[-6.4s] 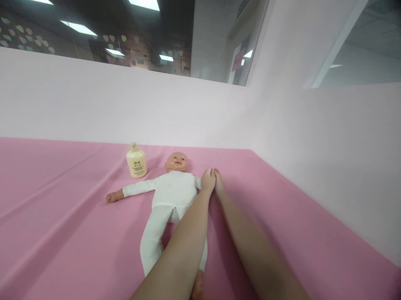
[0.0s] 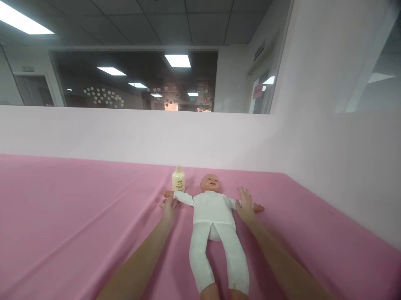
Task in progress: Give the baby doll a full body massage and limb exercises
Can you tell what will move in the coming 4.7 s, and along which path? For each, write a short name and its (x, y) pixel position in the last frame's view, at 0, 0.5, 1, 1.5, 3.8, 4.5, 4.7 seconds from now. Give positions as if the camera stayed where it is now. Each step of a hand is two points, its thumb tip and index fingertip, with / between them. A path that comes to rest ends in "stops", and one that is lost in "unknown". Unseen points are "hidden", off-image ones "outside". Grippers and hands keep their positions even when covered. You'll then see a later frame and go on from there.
left hand: (173, 194)/(172, 196) (182, 195)/(181, 194) (195, 210)/(194, 208) (196, 207)/(193, 195) (200, 215)/(209, 207) (200, 212)/(204, 197) (199, 210)/(198, 193)
right hand: (238, 201)/(237, 189) (221, 199)/(217, 192) (194, 210)/(183, 200) (195, 203)/(190, 197) (194, 212)/(190, 211) (197, 214)/(196, 210) (197, 212)/(198, 208)

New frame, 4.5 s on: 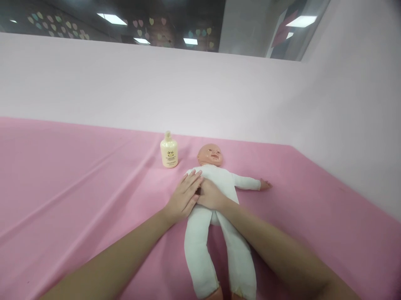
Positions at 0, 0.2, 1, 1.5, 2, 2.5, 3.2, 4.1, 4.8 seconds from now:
left hand: (197, 195)/(203, 177) (196, 193)/(196, 171) (195, 194)/(199, 174) (184, 182)/(191, 172) (186, 181)/(191, 172) (187, 183)/(191, 172) (198, 188)/(198, 180) (194, 186)/(186, 167) (189, 184)/(188, 179)
right hand: (193, 195)/(191, 190) (193, 194)/(195, 189) (193, 193)/(196, 191) (190, 184)/(185, 180) (190, 184)/(187, 182) (191, 181)/(184, 178) (196, 180)/(192, 186) (193, 184)/(183, 176) (193, 184)/(191, 183)

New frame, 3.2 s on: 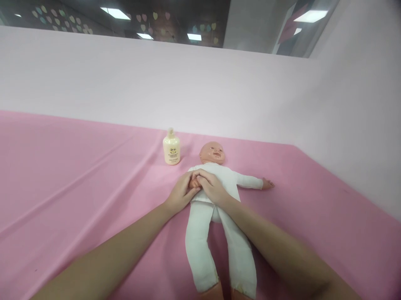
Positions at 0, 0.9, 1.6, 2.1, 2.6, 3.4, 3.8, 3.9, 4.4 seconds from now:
baby doll in white bodysuit: (215, 195) (215, 195) (214, 197) (214, 196) (214, 189) (194, 220) (194, 230) (201, 227) (219, 200)
left hand: (200, 185)/(200, 177) (196, 183)/(188, 163) (191, 180)/(190, 176) (169, 171)/(159, 160) (166, 186)/(164, 174) (181, 196)/(181, 177) outside/(219, 240) outside/(230, 256) outside/(248, 263)
right hand: (199, 177)/(194, 182) (195, 180)/(185, 172) (195, 181)/(193, 180) (216, 231)/(201, 207) (224, 230)/(209, 197) outside outside/(207, 277) (221, 294)/(207, 277) (225, 291)/(208, 264)

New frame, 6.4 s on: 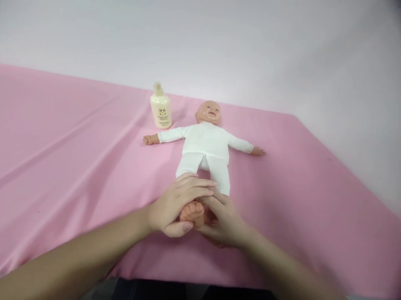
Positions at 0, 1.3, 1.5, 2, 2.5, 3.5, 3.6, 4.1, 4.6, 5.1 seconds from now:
left hand: (196, 231)/(217, 196) (198, 217)/(216, 189) (198, 225)/(218, 191) (197, 226)/(214, 210) (209, 243)/(212, 205) (198, 225)/(220, 193) (198, 230)/(219, 191) (206, 243)/(217, 189) (205, 222)/(214, 187) (196, 204)/(206, 202)
right hand: (191, 219)/(188, 199) (189, 228)/(188, 198) (187, 232)/(189, 206) (191, 226)/(206, 224) (197, 217)/(208, 220) (204, 213)/(199, 210) (199, 217)/(196, 208) (206, 208)/(205, 205) (205, 208)/(204, 198) (199, 209)/(203, 214)

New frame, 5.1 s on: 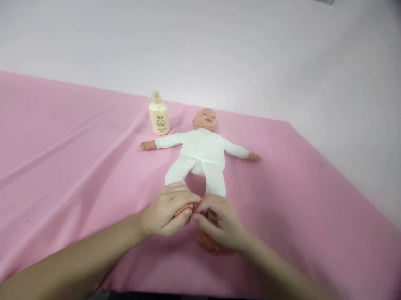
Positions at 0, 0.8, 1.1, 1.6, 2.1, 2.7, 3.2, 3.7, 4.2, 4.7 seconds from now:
left hand: (190, 209)/(200, 207) (188, 230)/(189, 234) (188, 235)/(188, 238) (191, 234)/(209, 236) (194, 228)/(212, 226) (196, 226)/(202, 230) (194, 228)/(198, 234) (198, 234)/(197, 236) (197, 233)/(200, 235) (192, 246)/(200, 217)
right hand: (193, 214)/(197, 220) (204, 192)/(203, 178) (214, 193)/(208, 171) (232, 184)/(221, 176) (205, 232)/(206, 203) (196, 224)/(205, 213) (203, 227)/(208, 218) (200, 238)/(199, 230) (198, 228)/(201, 228) (198, 223)/(202, 223)

